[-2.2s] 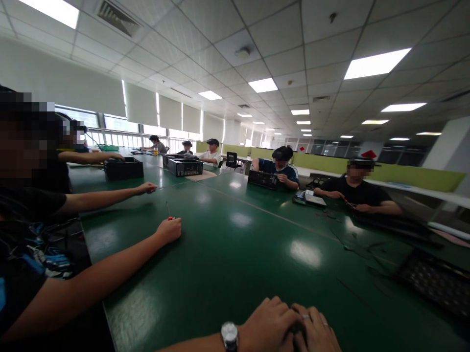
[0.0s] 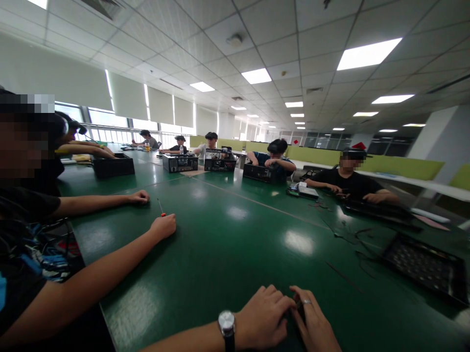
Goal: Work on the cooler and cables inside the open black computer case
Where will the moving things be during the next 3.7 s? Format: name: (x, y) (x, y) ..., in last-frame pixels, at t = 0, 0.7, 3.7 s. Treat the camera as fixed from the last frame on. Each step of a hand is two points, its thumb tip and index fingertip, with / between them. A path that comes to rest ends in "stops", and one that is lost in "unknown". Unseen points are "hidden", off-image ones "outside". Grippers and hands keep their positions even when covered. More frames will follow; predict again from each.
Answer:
open black computer case with mesh vent: (262, 173) (262, 173) (275, 318)
left hand: (287, 326)/(292, 311) (287, 321)/(292, 309) (268, 281)/(293, 255)
right hand: (293, 303)/(290, 289) (295, 301)/(291, 288) outside

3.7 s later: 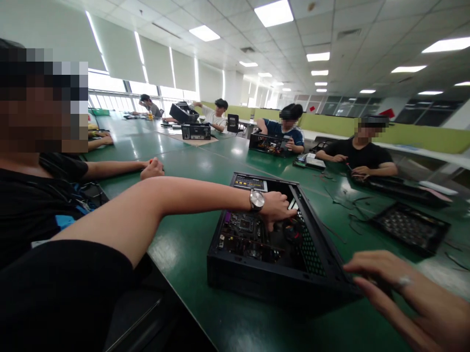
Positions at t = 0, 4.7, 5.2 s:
open black computer case with mesh vent: (273, 244) (162, 165) (162, 165)
open black computer case with graphics card and drive bays: (268, 144) (251, 178) (268, 225)
left hand: (269, 230)/(293, 213) (258, 179)/(249, 180) (266, 238)/(277, 236)

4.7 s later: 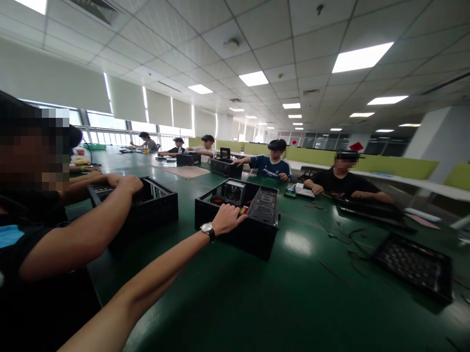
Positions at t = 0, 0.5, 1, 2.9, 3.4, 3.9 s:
open black computer case with graphics card and drive bays: (239, 215) (256, 283) (244, 293) hidden (223, 251) (163, 213)
left hand: (247, 215)/(237, 216) (253, 303)/(267, 296) (212, 269)/(231, 261) unknown

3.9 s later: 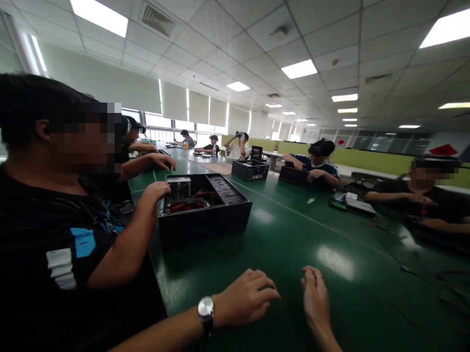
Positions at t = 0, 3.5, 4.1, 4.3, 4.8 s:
open black computer case with dark blue fan: (301, 177) (301, 177) (301, 177) (301, 177) (246, 271)
dark blue CPU cooler: hidden (269, 290) (267, 303) (265, 304) (244, 257)
left hand: (269, 307)/(279, 299) (249, 303)/(287, 283) (254, 307)/(289, 308) (252, 307)/(289, 307) unknown
right hand: (308, 268)/(303, 270) (288, 296)/(282, 297) outside unknown

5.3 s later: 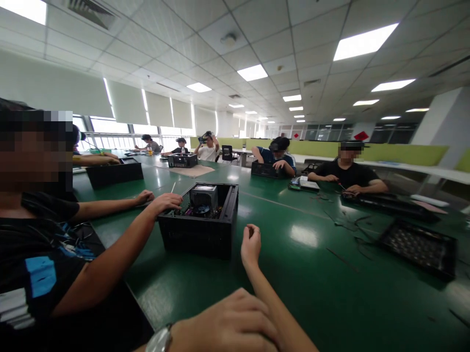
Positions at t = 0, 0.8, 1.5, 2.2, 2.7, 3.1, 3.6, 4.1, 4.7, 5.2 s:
open black computer case with dark blue fan: (201, 217) (157, 206) stops
open black computer case with turquoise fan: (269, 169) (269, 169) (269, 169) (258, 218) (264, 288) (263, 290) (263, 290) (263, 290) (263, 290) (251, 277)
turquoise CPU cooler: hidden hidden hidden (259, 206) (252, 256) (251, 258) (239, 242) (249, 242) (256, 259) (243, 248)
right hand: (249, 228)/(248, 226) (292, 272)/(284, 270) (304, 270)/(294, 273) (341, 264)/(330, 266) unknown

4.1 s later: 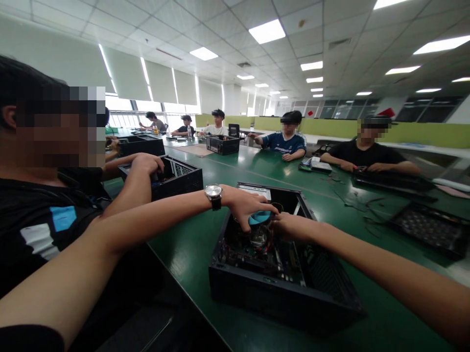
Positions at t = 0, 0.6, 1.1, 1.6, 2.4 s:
open black computer case with turquoise fan: (273, 259) (273, 259) (263, 246) (228, 194) (167, 186)
turquoise CPU cooler: (260, 217) (266, 232) (254, 222) stops
left hand: (247, 233)/(278, 214) (258, 245)/(290, 228) unknown
right hand: (285, 234)/(276, 234) (364, 252)/(356, 244) (330, 267)/(320, 262) (252, 205)/(255, 204) (301, 254)/(297, 250)

